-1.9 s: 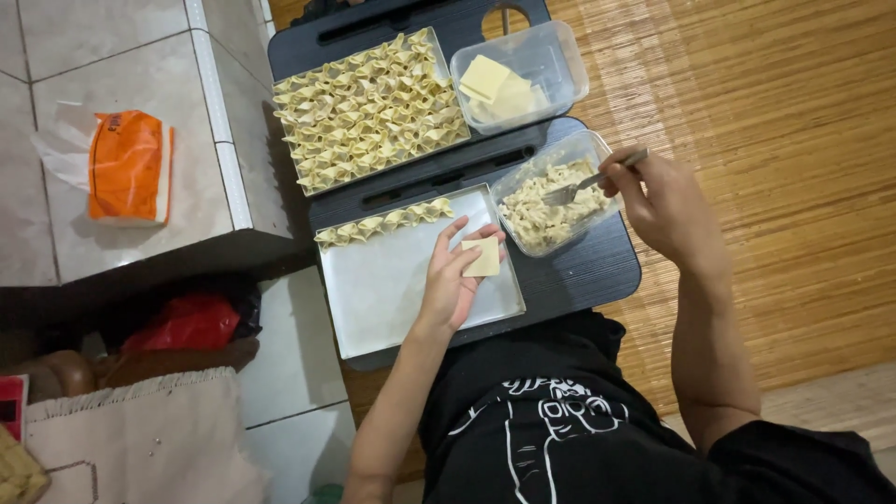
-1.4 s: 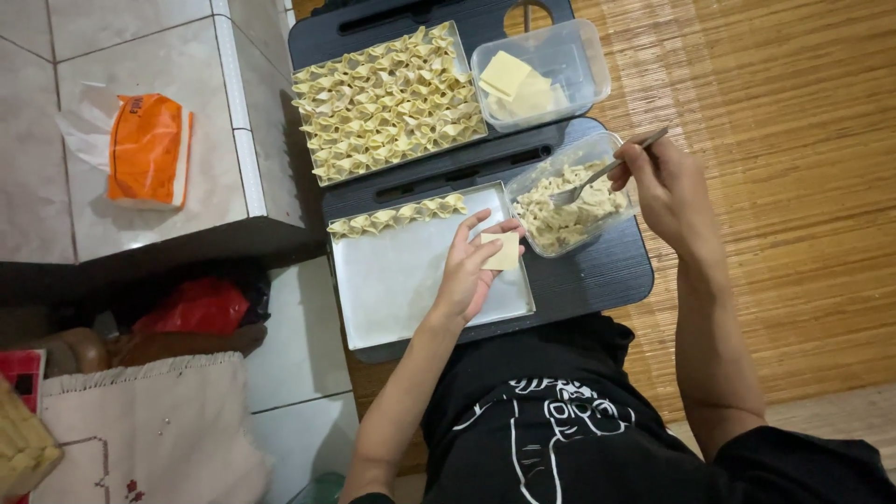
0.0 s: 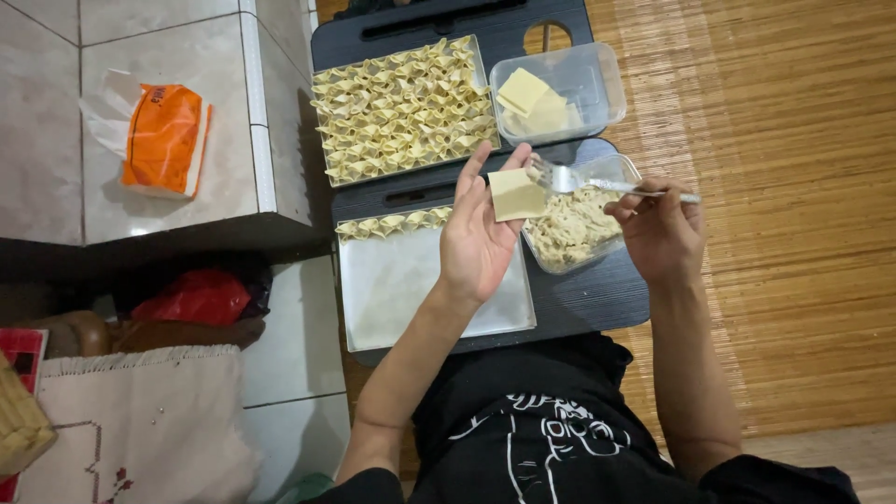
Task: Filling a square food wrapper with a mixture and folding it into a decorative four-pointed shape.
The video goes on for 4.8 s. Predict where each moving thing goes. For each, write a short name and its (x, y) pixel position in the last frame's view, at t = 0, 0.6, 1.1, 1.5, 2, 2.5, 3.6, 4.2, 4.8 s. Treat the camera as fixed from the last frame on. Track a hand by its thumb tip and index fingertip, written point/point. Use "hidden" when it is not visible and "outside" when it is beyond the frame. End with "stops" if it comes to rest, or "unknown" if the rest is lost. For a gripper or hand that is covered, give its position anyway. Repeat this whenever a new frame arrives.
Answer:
square yellow dumpling wrapper: (517, 195) (512, 191) (519, 197) (526, 199) (498, 189) (487, 218) (506, 229) (503, 224) (500, 174)
metal fork: (605, 183) (596, 200) (581, 198) (585, 202) (633, 190) (628, 189) (617, 198) (614, 184) (589, 181)
left hand: (478, 182)/(487, 144) (478, 184)/(481, 133) (498, 195)/(485, 130) (507, 194)/(499, 131) (481, 188)/(471, 125) (473, 218)/(466, 176) (492, 224)/(488, 187) (488, 219)/(484, 181) (486, 184)/(457, 125)
right hand: (677, 193)/(653, 184) (653, 213)/(634, 208) (608, 207)/(608, 188) (602, 203)/(598, 206) (655, 196)/(651, 203) (662, 194)/(669, 188) (642, 191)/(653, 186) (646, 183)/(655, 179) (623, 187)/(617, 180)

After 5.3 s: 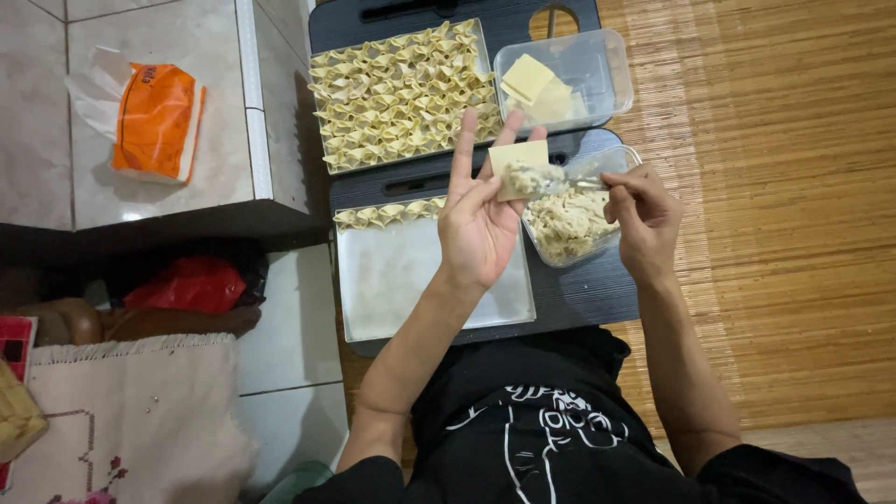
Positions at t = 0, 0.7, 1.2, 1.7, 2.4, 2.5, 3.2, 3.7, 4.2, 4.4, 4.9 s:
square yellow dumpling wrapper: (519, 169) (522, 171) (506, 161) (505, 162) (527, 152) (525, 146) (519, 156) (517, 162) (510, 157) (505, 156) (497, 161)
metal fork: (581, 182) (587, 174) (639, 159) (585, 183) (615, 161) (626, 152) (600, 166) (588, 167) (574, 169) stops
left hand: (499, 176)/(471, 106) (507, 184)/(485, 113) (493, 175)/(474, 107) (494, 164)/(488, 137) (506, 164)/(527, 147) (501, 160)/(521, 143) (506, 166)/(515, 114) (499, 168)/(517, 134) (492, 165)/(511, 129) (488, 163)/(505, 127) (479, 167)/(492, 130)
right hand: (613, 184)/(605, 173) (616, 179)/(611, 166) (659, 171)/(651, 155) (618, 187)/(613, 194) (659, 166)/(665, 167) (673, 160)/(679, 161) (638, 166)/(645, 169) (634, 163)/(643, 162) (635, 161)/(643, 159) (629, 153)/(644, 153) (633, 154)/(651, 151)

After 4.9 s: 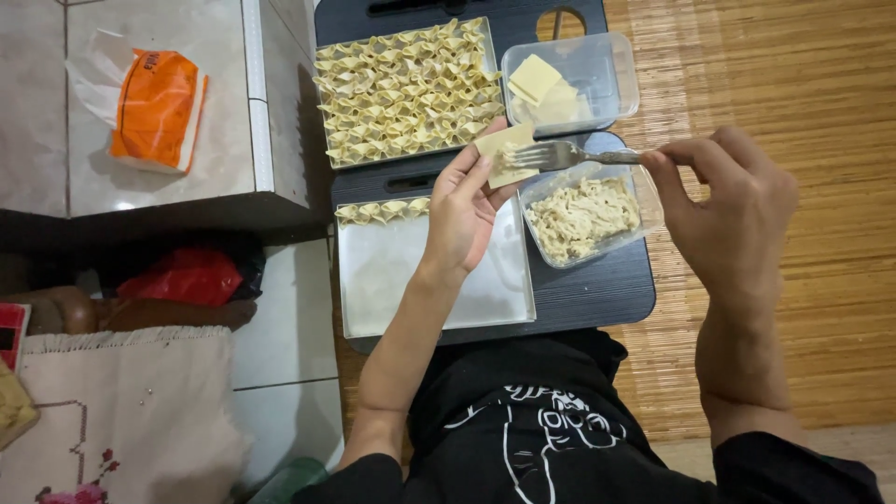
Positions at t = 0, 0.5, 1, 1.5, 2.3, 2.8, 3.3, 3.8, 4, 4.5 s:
square yellow dumpling wrapper: (507, 155) (491, 142) (499, 143) (511, 168) (506, 199) (498, 212) (507, 212) stops
metal fork: (602, 157) (657, 178) (632, 210) (656, 215) stops
left hand: (489, 161)/(503, 123) (470, 161)/(482, 110) (491, 185)/(471, 107) (519, 199)/(476, 130) (523, 214)/(463, 159) (520, 218)/(492, 184) (513, 219)/(508, 199) stops
right hand: (646, 151)/(664, 149) (693, 177)/(709, 175) (658, 229)/(675, 213) (588, 199)/(576, 180) (525, 188)/(526, 178) (510, 223)/(516, 208) (518, 215)/(522, 207) (514, 225)/(513, 212) stops

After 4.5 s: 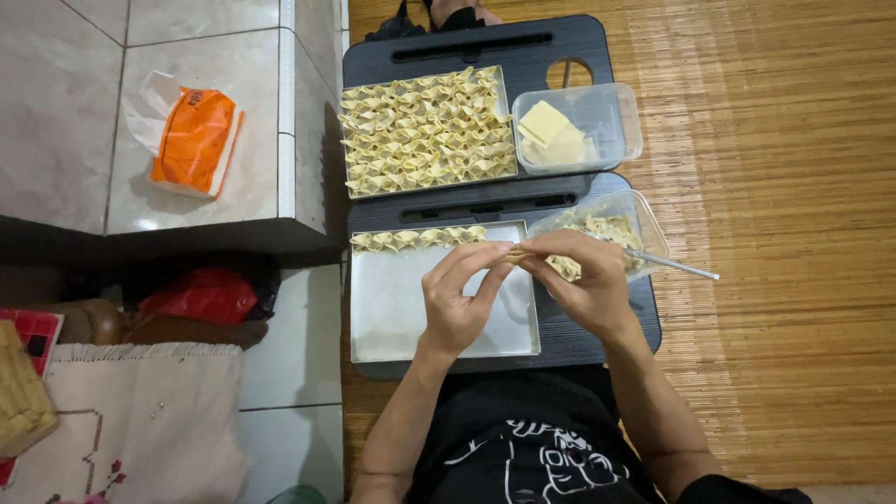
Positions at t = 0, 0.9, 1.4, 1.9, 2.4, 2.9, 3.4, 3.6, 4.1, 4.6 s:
square yellow dumpling wrapper: (515, 255) (503, 257) (514, 254) (524, 255) (521, 251) (509, 251) (503, 252) (503, 252) (514, 232) (512, 230)
left hand: (512, 261)/(511, 247) (515, 261)/(503, 230) (510, 260)/(499, 231) (512, 257)/(513, 240) (514, 255)/(518, 240) (513, 256)/(512, 236) (521, 259)/(507, 221) (522, 258)/(511, 220) (505, 243)/(494, 212) (509, 239)/(503, 217)
right hand: (517, 260)/(517, 247) (528, 256)/(524, 253) (534, 254)/(534, 247) (516, 262)/(519, 241) (520, 254)/(520, 241) (523, 254)/(524, 240) (525, 252)/(526, 242) (522, 253)/(527, 242) (533, 237)/(542, 215) (529, 230)/(533, 214)

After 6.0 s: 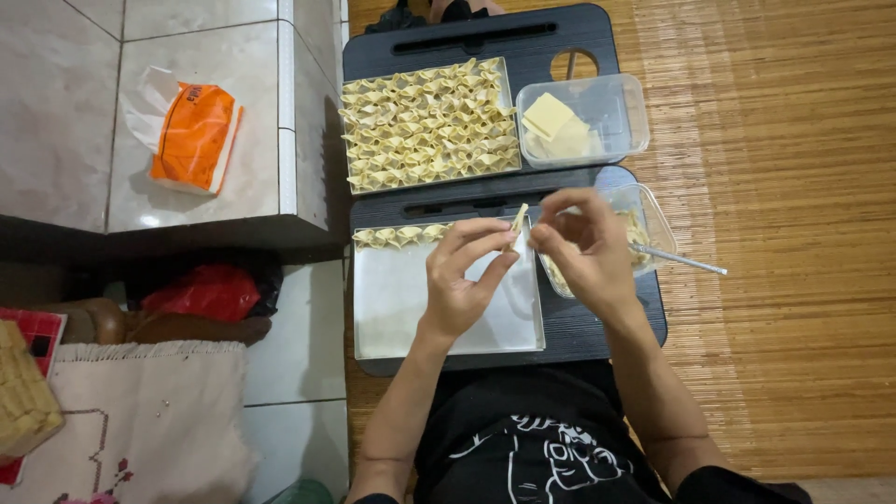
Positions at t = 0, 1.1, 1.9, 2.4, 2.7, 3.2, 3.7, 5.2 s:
left hand: (519, 250)/(517, 230) (489, 225)/(487, 219) (487, 226)/(487, 209) (532, 252)/(489, 181) (531, 250)/(495, 191) (523, 242)/(486, 195) (517, 238)/(483, 197) (514, 246)/(488, 206)
right hand: (532, 228)/(539, 205) (528, 214)/(533, 204) (541, 206)/(542, 198) (536, 215)/(541, 207) (531, 222)/(539, 208) (523, 240)/(538, 227) (522, 232)/(534, 224) (527, 241)/(534, 226)

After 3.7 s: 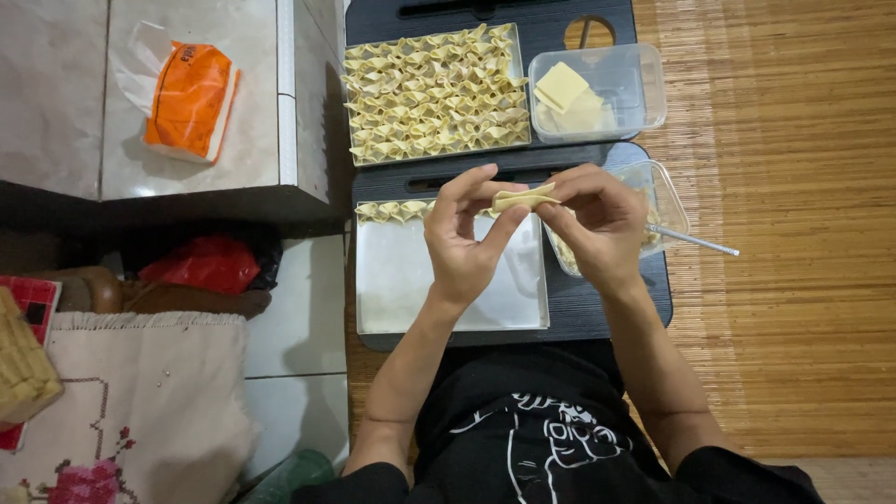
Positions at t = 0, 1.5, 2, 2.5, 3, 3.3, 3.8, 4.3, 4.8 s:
square yellow dumpling wrapper: (524, 200) (525, 209) (521, 211) (530, 217) (536, 217) (535, 215) (536, 215) (532, 217) (555, 210)
left hand: (532, 211)/(498, 166) (529, 219)/(504, 175) (519, 221)/(490, 179) (531, 228)/(496, 179) (533, 222)/(502, 178) (533, 219)/(504, 179) (536, 219)/(505, 180) (533, 219)/(500, 180) (548, 245)/(528, 201)
right hand: (536, 205)/(549, 197) (542, 214)/(549, 199) (552, 210)/(556, 194) (543, 220)/(549, 212) (541, 226)/(546, 212) (530, 227)/(540, 207) (530, 229)/(541, 208) (525, 231)/(536, 210) (557, 208)/(559, 196)

